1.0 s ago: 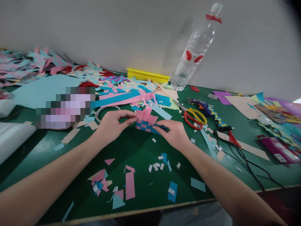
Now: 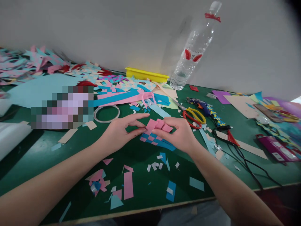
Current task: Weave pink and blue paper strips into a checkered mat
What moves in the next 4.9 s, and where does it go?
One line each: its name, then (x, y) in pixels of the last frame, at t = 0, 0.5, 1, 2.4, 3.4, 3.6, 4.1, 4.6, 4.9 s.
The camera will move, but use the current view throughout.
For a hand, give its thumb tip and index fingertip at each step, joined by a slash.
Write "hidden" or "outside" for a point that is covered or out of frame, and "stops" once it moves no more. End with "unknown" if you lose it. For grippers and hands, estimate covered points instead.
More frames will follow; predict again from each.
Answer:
pink and blue woven paper mat: (156, 134) (153, 139) (147, 147) (147, 143) (151, 134) (151, 134) (148, 135) (149, 135) (145, 140)
left hand: (146, 129)/(148, 115) (148, 130)/(149, 120) (146, 133)/(151, 122) (148, 133)/(151, 126) (138, 116)/(140, 120) (142, 122)/(141, 122) (141, 124)/(140, 122) (144, 123)/(142, 114) (147, 129)/(147, 122)
right hand: (152, 131)/(162, 137) (153, 125)/(162, 135) (152, 127)/(161, 136) (152, 125)/(156, 131) (159, 117)/(161, 122) (159, 118)/(160, 123) (155, 121)/(158, 127) (154, 121)/(156, 126) (151, 124)/(154, 130)

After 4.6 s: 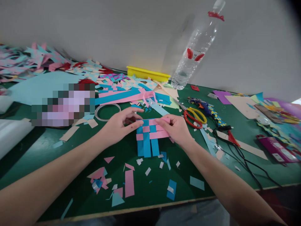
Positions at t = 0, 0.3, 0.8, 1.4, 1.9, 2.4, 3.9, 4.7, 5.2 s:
pink and blue woven paper mat: (150, 134) (147, 139) (148, 137) (153, 129) (153, 129) (152, 133) (146, 146) (150, 122) (148, 122)
left hand: (145, 122)/(143, 113) (148, 128)/(148, 121) (147, 124)/(148, 117) (143, 135)/(145, 109) (143, 133)/(146, 112) (144, 125)/(146, 113) (143, 126)/(146, 125) (136, 118)/(141, 113) (141, 122)/(140, 125)
right hand: (156, 120)/(157, 126) (153, 123)/(155, 129) (154, 122)/(156, 127) (161, 115)/(162, 120) (161, 115)/(161, 121) (158, 118)/(159, 124) (153, 135)/(148, 134) (152, 127)/(156, 132) (154, 126)/(153, 126)

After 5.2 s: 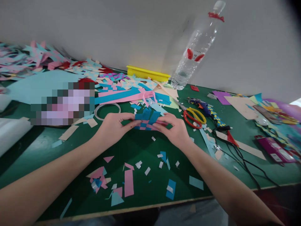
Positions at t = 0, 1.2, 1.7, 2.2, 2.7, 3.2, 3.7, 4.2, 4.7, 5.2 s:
pink and blue woven paper mat: (148, 122) (142, 127) (146, 117) (148, 119) (148, 119) (147, 124) (142, 127) (140, 126) (140, 124) (141, 123)
left hand: (141, 122)/(139, 125) (143, 125)/(141, 125) (141, 121)/(140, 112) (141, 122)/(139, 124) (141, 123)/(139, 124) (144, 128)/(144, 127) (147, 128)/(143, 130) (145, 126)/(136, 133) (143, 122)/(130, 132) (145, 128)/(137, 132)
right hand: (153, 125)/(153, 125) (151, 129)/(150, 129) (154, 124)/(153, 125) (154, 125)/(154, 124) (153, 127)/(153, 126) (152, 129)/(151, 131) (149, 133)/(149, 134) (151, 129)/(149, 130) (151, 128)/(149, 128) (152, 126)/(151, 125)

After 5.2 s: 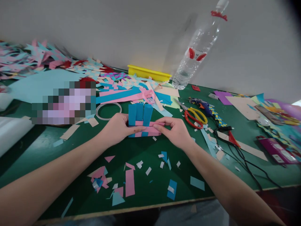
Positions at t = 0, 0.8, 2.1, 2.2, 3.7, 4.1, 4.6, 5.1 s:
pink and blue woven paper mat: (142, 122) (143, 124) (147, 127) (146, 126) (144, 125) (146, 122) (144, 119) (145, 128)
left hand: (146, 128)/(138, 132) (146, 131)/(141, 129) (150, 130)/(149, 127) (151, 129)/(149, 127) (147, 128)/(144, 122) (144, 125)/(142, 113) (144, 122)/(141, 111) (143, 128)/(142, 107)
right hand: (154, 126)/(152, 125) (156, 130)/(154, 123) (152, 130)/(157, 128) (153, 130)/(155, 127) (151, 133)/(150, 129) (152, 129)/(151, 127) (153, 126)/(153, 125) (160, 122)/(159, 128)

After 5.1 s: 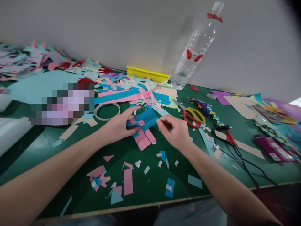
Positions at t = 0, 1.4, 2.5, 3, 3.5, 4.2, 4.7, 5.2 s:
pink and blue woven paper mat: (143, 127) (144, 132) (144, 133) (143, 133) (144, 134) (144, 133) (144, 134) (144, 130)
left hand: (141, 128)/(140, 107) (139, 133)/(138, 116) (139, 133)/(142, 122) (143, 136)/(146, 122) (138, 138)/(143, 120) (138, 137)/(144, 125) (136, 137)/(142, 131) (137, 132)/(141, 127)
right hand: (157, 122)/(157, 127) (147, 137)/(145, 122) (149, 136)/(149, 129) (150, 135)/(148, 129) (150, 136)/(149, 130) (151, 135)/(149, 131) (152, 135)/(150, 133) (152, 130)/(150, 131)

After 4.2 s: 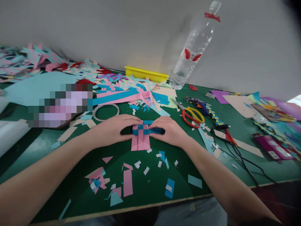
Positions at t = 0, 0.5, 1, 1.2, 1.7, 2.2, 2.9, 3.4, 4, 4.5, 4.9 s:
thin white tape roll: (106, 112) (106, 112) (106, 112) (106, 112) (108, 113) (132, 113) (143, 112) (133, 109) (133, 110) (132, 107) (132, 110)
left hand: (137, 138)/(143, 125) (135, 137)/(141, 131) (136, 133)/(140, 127) (127, 122)/(126, 116) (111, 120)/(109, 121) (137, 123)/(138, 120) (140, 124)/(146, 116) (137, 120)/(140, 115) (136, 118)/(139, 116) (136, 118)/(139, 115) (136, 120)/(136, 119)
right hand: (150, 135)/(148, 131) (151, 135)/(149, 133) (151, 130)/(149, 132) (152, 129)/(149, 129) (152, 129)/(148, 130) (146, 138)/(139, 122) (151, 135)/(147, 119) (151, 130)/(147, 125) (146, 135)/(145, 123) (149, 132)/(149, 131) (151, 130)/(144, 123)

